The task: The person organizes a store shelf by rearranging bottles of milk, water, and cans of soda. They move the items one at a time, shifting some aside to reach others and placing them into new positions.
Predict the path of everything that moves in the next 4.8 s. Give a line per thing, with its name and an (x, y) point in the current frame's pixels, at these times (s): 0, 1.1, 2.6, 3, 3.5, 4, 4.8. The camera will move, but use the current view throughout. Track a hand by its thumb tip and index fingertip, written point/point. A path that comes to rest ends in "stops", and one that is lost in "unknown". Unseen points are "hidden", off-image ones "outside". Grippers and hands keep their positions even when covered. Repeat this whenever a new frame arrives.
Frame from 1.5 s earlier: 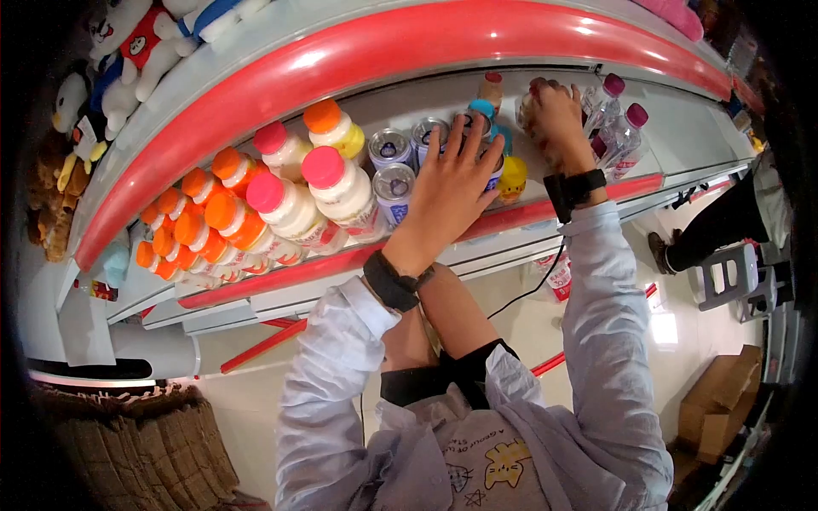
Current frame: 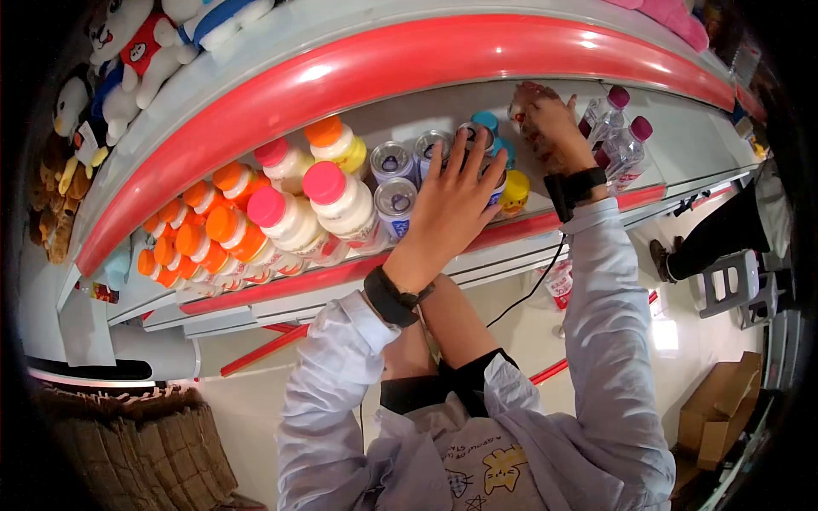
small blue bottle: (505, 152) (505, 152) (515, 152) (537, 160) (536, 158) (537, 157) (552, 162)
small blue bottle: (484, 124) (484, 124) (484, 124) (484, 124) (484, 124) (484, 124) (504, 124)
right hand: (526, 107)/(522, 95) (523, 137)/(515, 124) (506, 158)/(504, 135) (535, 161)/(532, 135) (537, 159)/(531, 131) (534, 157)/(532, 130) (506, 124)/(500, 108)

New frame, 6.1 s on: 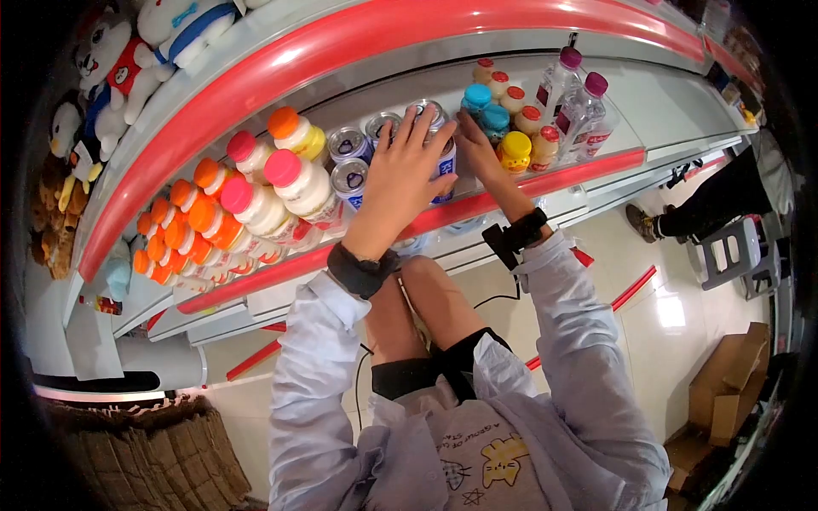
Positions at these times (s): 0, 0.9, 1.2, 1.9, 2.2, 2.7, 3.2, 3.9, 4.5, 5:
blue and white drink can: (445, 170) (445, 170) (440, 161) (484, 151) (478, 153) (477, 166) stops
blue and white drink can: (426, 118) (426, 118) (426, 118) (426, 118) (426, 118) (417, 137) (448, 130) (454, 107) stops
blue and white drink can: hidden hidden hidden (405, 192) (405, 192) (405, 192) (405, 192) (399, 183) (446, 162) (447, 171)
blue and white drink can: (381, 129) (381, 129) (381, 129) (381, 129) (381, 129) (381, 129) (381, 129) (381, 129) (381, 129) (383, 146)
left hand: (450, 175)/(452, 125) (447, 177)/(450, 120) (446, 172)/(436, 105) (412, 128)/(410, 99) (416, 130)/(410, 99) (407, 130)/(400, 111) (409, 130)/(400, 114) (389, 120)/(390, 103) (378, 127)/(374, 117) (376, 126)/(372, 111)
right hand: (450, 134)/(459, 108) (452, 130)/(446, 114) (451, 148)/(449, 120) (487, 147)/(493, 110) (477, 153)/(486, 109) (424, 128)/(419, 99) (457, 114)/(462, 91) (402, 174)/(404, 133) (441, 161)/(445, 127) (400, 143)/(392, 105)

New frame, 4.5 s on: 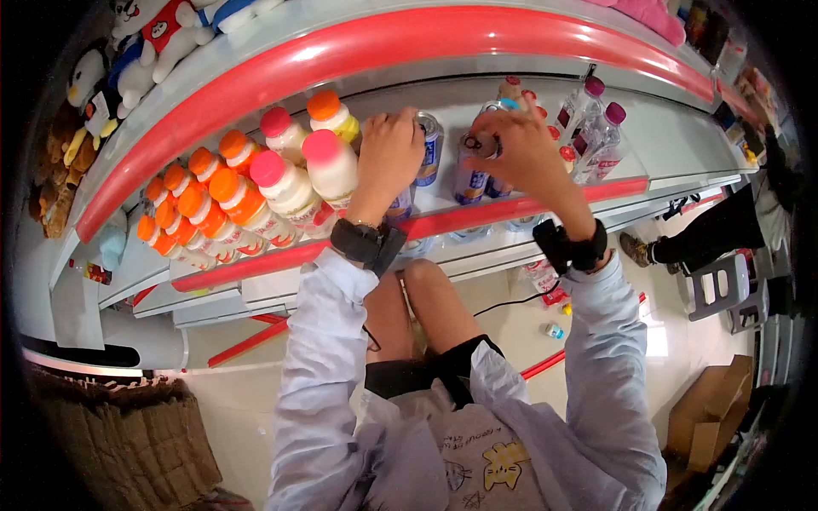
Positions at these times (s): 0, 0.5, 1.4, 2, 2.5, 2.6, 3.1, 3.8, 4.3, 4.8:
blue and white drink can: (428, 148) (425, 141) (457, 135) (463, 120) stops
blue and white drink can: (400, 203) (400, 203) (400, 203) (392, 187) (436, 171) stops
blue and white drink can: (380, 141) (380, 141) (380, 141) (380, 141) (380, 141) (380, 141) (393, 159) (434, 120) stops
left hand: (416, 125)/(412, 115) (413, 124)/(410, 109) (414, 128)/(410, 112) (391, 98)/(392, 86) (361, 129)/(367, 126) (361, 131)/(367, 128) (388, 150)/(393, 122) (429, 134)/(432, 107) (427, 138)/(440, 113) (434, 141)/(439, 116)
right hand: (472, 165)/(479, 133) (435, 143)/(433, 106) (458, 127)/(463, 100) (386, 191)/(402, 152) (430, 165)/(449, 139) (437, 167)/(455, 141) (466, 115)/(475, 93) (469, 120)/(477, 107) (474, 118)/(483, 106) (477, 116)/(484, 103)

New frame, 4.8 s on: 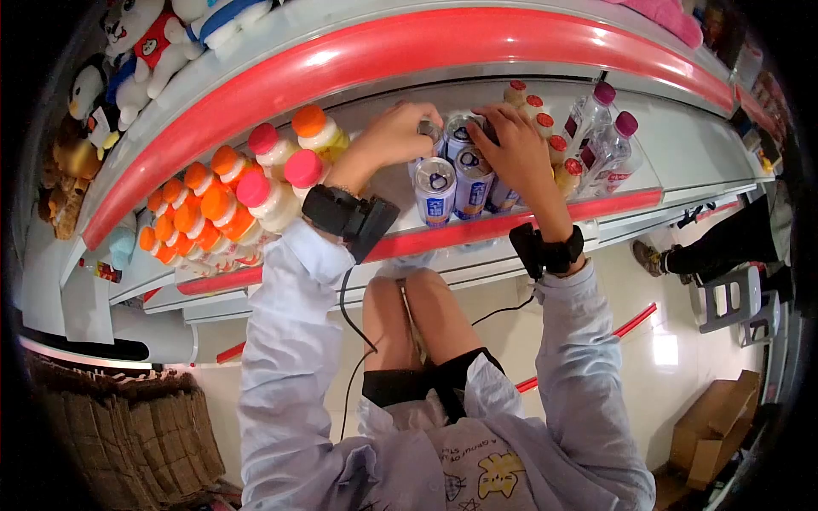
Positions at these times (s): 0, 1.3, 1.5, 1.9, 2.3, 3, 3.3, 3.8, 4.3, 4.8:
pink-capped milk bottle: (314, 181) (385, 200) (381, 184) stops
pink-capped milk bottle: (270, 202) (270, 202) (270, 202) (270, 202) (281, 210) (297, 221) (295, 219) (339, 207) (330, 196) (330, 196)
orange-capped bottle with yellow label: (321, 134) (321, 134) (321, 134) (331, 155) (371, 126) (374, 116) stops
pink-capped milk bottle: (274, 149) (274, 149) (274, 149) (274, 149) (274, 149) (274, 149) (274, 149) (274, 149) (286, 154) (328, 135)
left hand: (427, 155)/(434, 127) (395, 145)/(369, 143) (394, 137)/(364, 141) (341, 119)/(315, 100) (386, 110)/(361, 100) (310, 141)/(284, 143) (282, 165)/(267, 174) (328, 161)/(309, 161) (293, 140)/(279, 115) (334, 127)/(324, 105)

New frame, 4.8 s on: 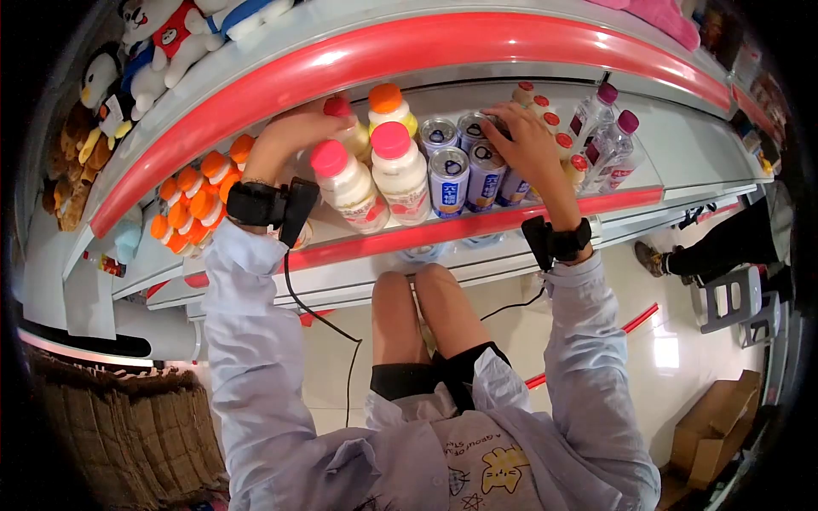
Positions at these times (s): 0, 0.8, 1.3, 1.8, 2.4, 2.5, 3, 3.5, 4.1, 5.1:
orange-capped bottle with orange label: hidden hidden (272, 214) (304, 208) (301, 198) stops
orange-capped bottle with orange label: (244, 152) (244, 152) (244, 152) (244, 152) (257, 165) (258, 165) (298, 143) stops
orange-capped bottle with orange label: (211, 215) (211, 215) (211, 215) (211, 215) (211, 215) (211, 215) (211, 215) (237, 225) (262, 218) (262, 212)
orange-capped bottle with orange label: (220, 170) (220, 170) (220, 170) (220, 170) (220, 170) (220, 170) (220, 170) (220, 170) (220, 170) (254, 157)
left hand: (354, 120)/(343, 99) (338, 110)/(322, 98) (259, 162)/(251, 161) (286, 156)/(279, 160) (257, 139)/(241, 132) (260, 147)/(245, 135) (303, 129)/(285, 116) (223, 163)/(210, 162) (249, 178)/(237, 174) (259, 151)/(249, 127)
right hand: (486, 125)/(489, 113) (467, 110)/(474, 99) (422, 130)/(432, 121) (426, 131)/(430, 122) (430, 130)/(429, 116) (428, 130)/(428, 117) (439, 130)/(426, 118) (431, 130)/(426, 120) (434, 131)/(426, 118) (427, 132)/(433, 124)

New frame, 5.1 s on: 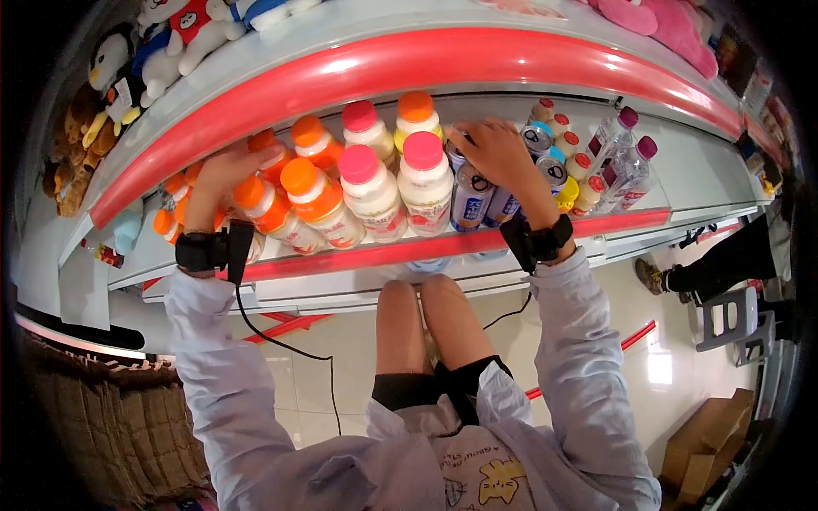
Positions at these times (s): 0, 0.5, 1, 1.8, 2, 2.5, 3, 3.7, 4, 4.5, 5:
orange-capped bottle with orange label: (213, 231) (220, 235) (233, 229) (244, 225) (240, 220) stops
orange-capped bottle with orange label: (196, 174) (196, 174) (196, 174) (196, 174) (196, 182) (234, 174) (237, 167) stops
orange-capped bottle with orange label: (171, 230) (171, 230) (171, 230) (171, 230) (171, 230) (171, 230) (171, 230) (210, 235) stops
orange-capped bottle with orange label: (178, 187) (178, 187) (178, 187) (178, 187) (180, 188) (186, 193) (192, 198) (184, 190) (184, 188) (197, 187) (203, 179)
left hand: (276, 150)/(267, 123) (200, 202)/(190, 181) (212, 208)/(202, 193) (229, 202)/(221, 185) (199, 177)/(189, 165) (229, 164)/(224, 154) (194, 170)/(189, 157) (202, 205)/(200, 202) (180, 185)/(172, 191) (192, 178)/(190, 172) (207, 170)/(204, 159)
right hand: (453, 144)/(458, 136) (456, 126)/(454, 115) (368, 127)/(373, 102) (376, 132)/(374, 107) (374, 131)/(375, 104) (374, 133)/(378, 105) (376, 134)/(380, 107) (375, 133)/(379, 106) (374, 134)/(381, 112) (374, 134)/(378, 104) (376, 122)/(380, 97)

